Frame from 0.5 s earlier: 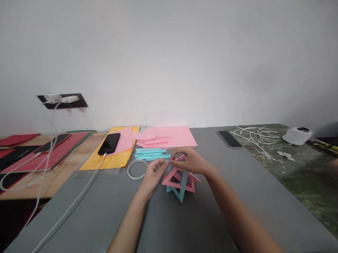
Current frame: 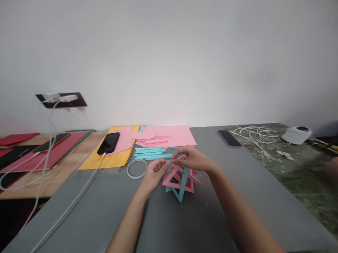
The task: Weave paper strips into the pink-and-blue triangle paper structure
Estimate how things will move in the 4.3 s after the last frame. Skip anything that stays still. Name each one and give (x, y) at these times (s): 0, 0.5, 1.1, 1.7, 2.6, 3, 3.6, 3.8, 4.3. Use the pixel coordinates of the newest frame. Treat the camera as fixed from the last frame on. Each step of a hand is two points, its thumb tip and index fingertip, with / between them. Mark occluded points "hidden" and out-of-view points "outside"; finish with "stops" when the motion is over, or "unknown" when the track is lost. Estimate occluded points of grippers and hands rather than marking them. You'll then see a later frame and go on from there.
pink-and-blue woven paper triangle structure: (180, 178) (181, 178) (180, 179) (181, 179) (176, 177) (176, 177) (176, 177) (176, 176) (178, 162)
left hand: (171, 164)/(170, 165) (172, 165)/(171, 166) (172, 164)/(171, 165) (173, 165)/(171, 168) (167, 163)/(167, 162) (166, 162)/(167, 162) (168, 164)/(166, 164) (167, 163)/(165, 161) (145, 154)/(145, 150)
right hand: (173, 162)/(172, 164) (174, 163)/(173, 165) (174, 162)/(173, 164) (174, 163)/(173, 165) (168, 162)/(169, 163) (170, 162)/(170, 163) (171, 161)/(167, 163) (177, 165)/(169, 159) (187, 152)/(182, 147)

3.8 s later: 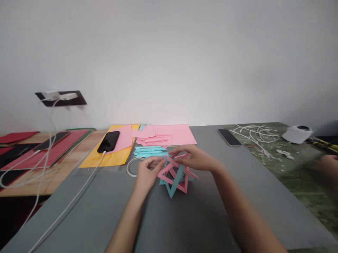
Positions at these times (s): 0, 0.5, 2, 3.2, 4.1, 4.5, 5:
pink-and-blue woven paper triangle structure: (176, 174) (178, 161) (172, 159) (174, 164) stops
left hand: (166, 161)/(165, 160) (145, 152)/(145, 149) (161, 159)/(163, 155) (171, 161)/(170, 157) stops
right hand: (176, 164)/(169, 157) (187, 150)/(182, 146) (175, 163)/(174, 160) (175, 165)/(173, 165) (176, 163)/(174, 164) stops

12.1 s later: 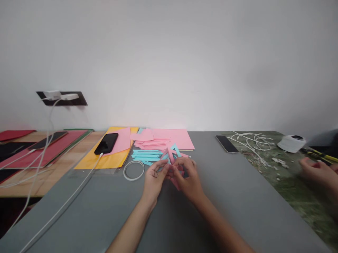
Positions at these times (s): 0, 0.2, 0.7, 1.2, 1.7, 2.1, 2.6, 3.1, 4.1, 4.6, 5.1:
pink-and-blue woven paper triangle structure: (173, 167) (173, 166) (173, 166) (173, 166) (169, 167) (168, 169) (169, 169) (173, 173) (172, 171) (170, 175) (167, 177)
left hand: (171, 166)/(168, 161) (171, 166)/(168, 161) (172, 166)/(170, 162) (171, 166)/(169, 161) (170, 169)/(168, 163) (169, 169)/(169, 164) (168, 169)/(169, 166) (166, 168)/(171, 164) (163, 165)/(164, 156) stops
right hand: (175, 167)/(174, 169) (174, 167)/(174, 169) (175, 167)/(175, 169) (174, 167)/(174, 169) (173, 168)/(172, 169) (173, 168)/(172, 168) (174, 167)/(174, 169) (174, 168)/(173, 171) (178, 165)/(176, 157) (187, 161)/(184, 157) (168, 160)/(163, 152)

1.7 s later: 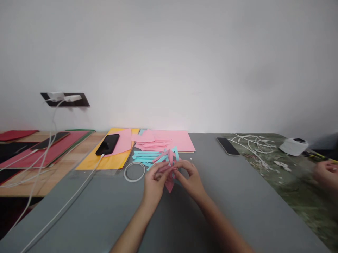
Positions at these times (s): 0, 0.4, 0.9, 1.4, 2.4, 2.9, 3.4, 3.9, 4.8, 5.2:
pink-and-blue woven paper triangle structure: (170, 169) (169, 171) (170, 171) (174, 174) (172, 172) (171, 177) (168, 179) (165, 177) (167, 186) (171, 162)
left hand: (171, 170)/(169, 164) (170, 170)/(170, 166) (169, 171)/(170, 167) (167, 170)/(172, 166) (164, 166)/(165, 157) (164, 165)/(165, 161) (164, 167)/(165, 160) (163, 165)/(162, 157) (163, 166)/(163, 161) (153, 159)/(151, 160)
right hand: (174, 170)/(173, 171) (174, 170)/(173, 169) (175, 169)/(175, 171) (175, 170)/(174, 172) (179, 167)/(177, 159) (188, 162)/(185, 158) (169, 161)/(164, 154) (167, 160)/(162, 154) (166, 165)/(159, 161) (173, 156)/(168, 151)

